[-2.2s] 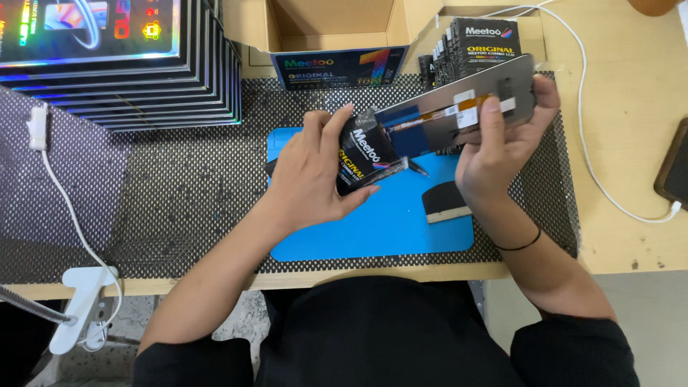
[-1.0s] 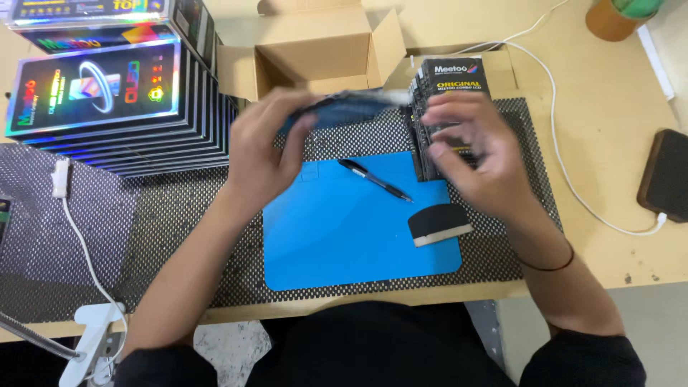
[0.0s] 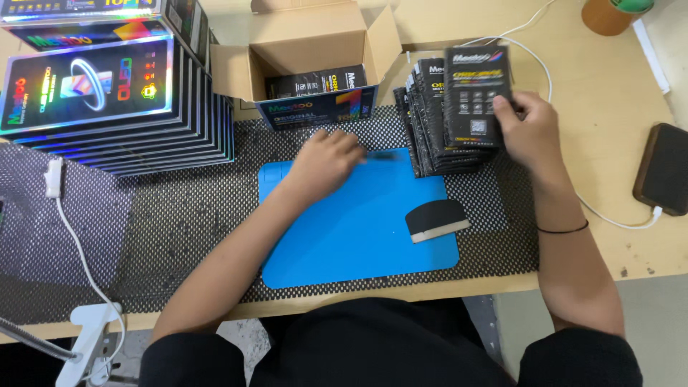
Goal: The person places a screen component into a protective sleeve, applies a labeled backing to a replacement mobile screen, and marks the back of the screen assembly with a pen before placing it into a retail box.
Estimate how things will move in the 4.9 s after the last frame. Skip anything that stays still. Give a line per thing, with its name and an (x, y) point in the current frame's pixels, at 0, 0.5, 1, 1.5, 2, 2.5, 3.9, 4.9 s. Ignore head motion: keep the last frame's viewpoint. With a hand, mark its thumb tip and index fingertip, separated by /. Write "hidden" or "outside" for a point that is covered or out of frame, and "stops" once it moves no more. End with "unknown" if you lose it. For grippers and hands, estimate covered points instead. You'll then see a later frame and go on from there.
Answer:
black pen: (372, 157) (354, 131) stops
black Meetoo bubble sleeve: (477, 96) (410, 151) (359, 175) (368, 188) (306, 150) (295, 156) stops
phone screen with flex cable: hidden hidden hidden hidden (472, 143) (396, 199) (366, 144) (363, 146)
left hand: (362, 162)/(360, 156) (389, 246)/(367, 147) (370, 212)/(346, 146) (358, 216)/(373, 172) (310, 192)/(306, 135) (370, 220)/(381, 204) (358, 216)/(372, 210) (361, 216)/(368, 205)
right hand: (494, 96)/(496, 97) (398, 195)/(400, 158) (441, 167)/(415, 161) (415, 183)/(418, 191) (522, 101)/(507, 103) (416, 168)/(406, 180) (382, 181)/(373, 184) (380, 191)/(370, 191)

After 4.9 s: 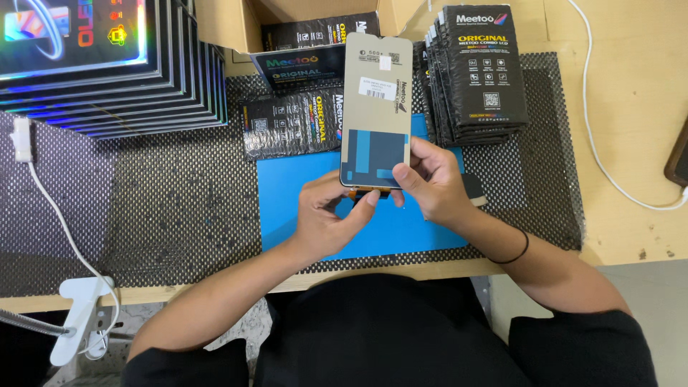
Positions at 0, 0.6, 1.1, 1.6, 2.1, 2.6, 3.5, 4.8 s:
phone screen with flex cable: (376, 112) (391, 93) (413, 74) (464, 41) (429, 56) (389, 76) (343, 165) (365, 189)
left hand: (373, 194)/(381, 181) (378, 188)/(383, 174) (387, 198)/(404, 191) (397, 226)/(406, 208) (400, 247)/(407, 241) (385, 235)/(387, 230) (371, 199)/(378, 198) (375, 230)/(378, 212)
right hand: (394, 166)/(383, 164) (388, 179)/(382, 163) (427, 147)/(425, 118) (469, 101)/(465, 70) (440, 117)/(432, 90) (409, 141)/(402, 112) (389, 184)/(363, 183) (374, 193)/(365, 187)

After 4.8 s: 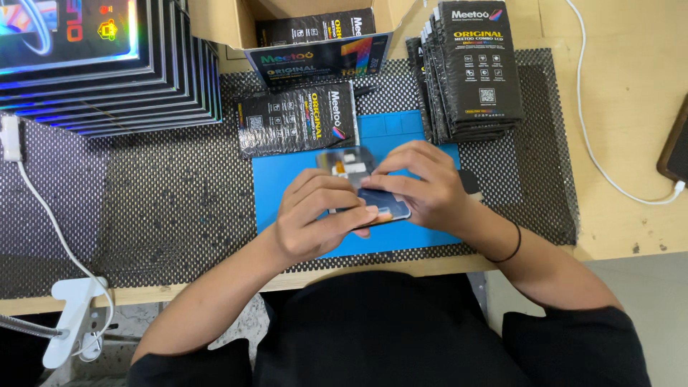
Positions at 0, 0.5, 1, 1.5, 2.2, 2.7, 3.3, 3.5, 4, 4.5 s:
phone screen with flex cable: (363, 186) (389, 145) (380, 169) (375, 185) (399, 146) (398, 145) (388, 137) (386, 137) (424, 115) (433, 102)
left hand: (374, 226)/(377, 209) (391, 239)/(391, 211) (380, 240)/(386, 251) (373, 244)/(375, 258) (383, 241)/(392, 243) (364, 232)/(381, 241) (387, 220)/(389, 207) (389, 216)/(388, 204) (393, 227)/(414, 210) (393, 274)/(394, 233)
right hand: (372, 189)/(363, 184) (409, 154)/(393, 160) (401, 172)/(384, 175) (394, 191)/(374, 187) (416, 153)/(395, 161) (414, 150)/(393, 159) (394, 141)/(382, 154) (393, 140)/(383, 150) (426, 123)/(429, 110) (434, 109)/(442, 98)

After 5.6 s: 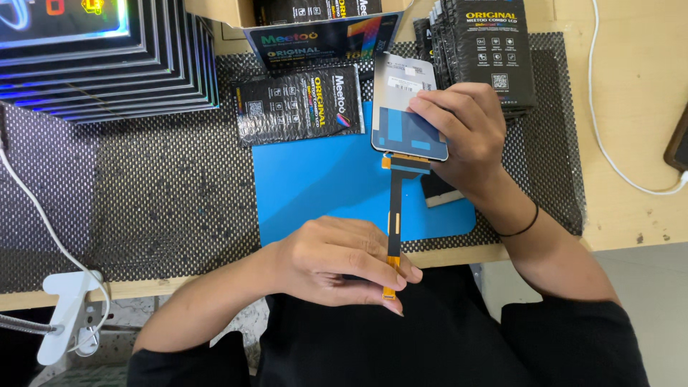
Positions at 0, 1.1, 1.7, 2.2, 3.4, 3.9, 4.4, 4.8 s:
phone screen with flex cable: (409, 108) (370, 177) (334, 120) (414, 113) (348, 89) (347, 77) (360, 86) (372, 96)
clear printed protective film: hidden hidden (334, 120) (414, 113) (363, 163) (437, 162) (441, 166) (433, 175)
left hand: (396, 314)/(402, 288) (378, 199)/(381, 196) (238, 121)/(249, 120) (373, 177)/(372, 150) (369, 165)/(343, 128) (362, 166)/(331, 118) (372, 185)/(339, 121) (374, 189)/(345, 133)
right hand: (406, 117)/(414, 101) (393, 174)/(369, 170) (402, 141)/(402, 141) (499, 69)/(504, 68) (397, 197)/(400, 197) (548, 141)/(536, 133) (547, 127)/(533, 120) (533, 135)/(520, 132)

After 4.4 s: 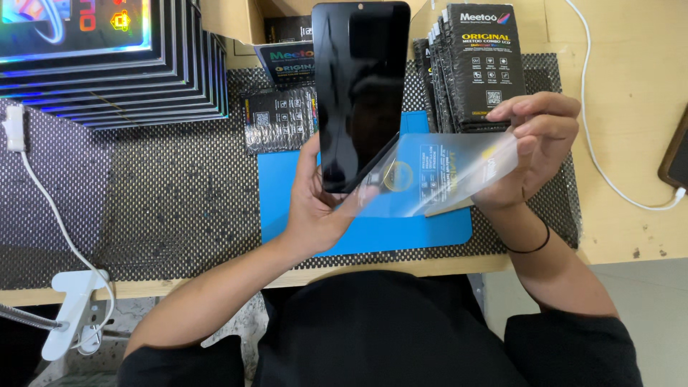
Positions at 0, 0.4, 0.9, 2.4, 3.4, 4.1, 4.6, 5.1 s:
phone screen with flex cable: (360, 99) (371, 108) (371, 108) (321, 73) (397, 191) (395, 191) (390, 198) (388, 202)
clear printed protective film: (435, 174) (428, 182) (421, 177) (335, 228) (404, 162) (405, 165) (402, 169) (393, 173)
left hand: (370, 191)/(340, 131) (373, 196)/(346, 143) (369, 195)/(347, 145) (351, 175)/(304, 116) (350, 179)/(376, 174) (346, 172)/(385, 166) (333, 169)/(367, 160) (322, 156)/(366, 165)
right hand: (531, 138)/(521, 133) (520, 146)/(509, 143) (514, 150)/(500, 147) (347, 297)/(345, 295) (459, 105)/(455, 120) (480, 108)/(478, 126) (482, 116)/(481, 136) (473, 133)/(475, 149)

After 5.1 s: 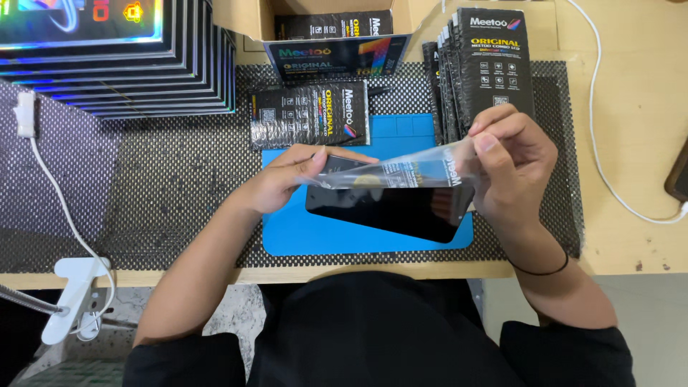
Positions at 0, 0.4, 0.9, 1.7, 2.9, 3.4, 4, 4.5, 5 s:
phone screen with flex cable: (389, 201) (384, 198) (379, 196) (377, 92) (382, 97) (380, 101) (389, 104) (392, 160) (368, 185)
clear printed protective film: (396, 172) (389, 170) (382, 168) (394, 121) (396, 166) (397, 119) (389, 104) (392, 160) (368, 185)
left hand: (326, 152)/(369, 163) (319, 143)/(364, 155) (311, 137)/(359, 149) (342, 152)/(348, 131) (337, 171)/(343, 124) (343, 154)/(349, 126) (353, 166)/(356, 122) (370, 173)/(385, 144) (370, 182)/(359, 136)
right hand: (478, 135)/(479, 151) (474, 144)/(478, 159) (472, 151)/(473, 161) (489, 108)/(485, 118) (505, 135)/(502, 133) (506, 123)/(497, 127) (500, 93)/(494, 71) (416, 132)/(412, 90) (401, 164)/(398, 132)

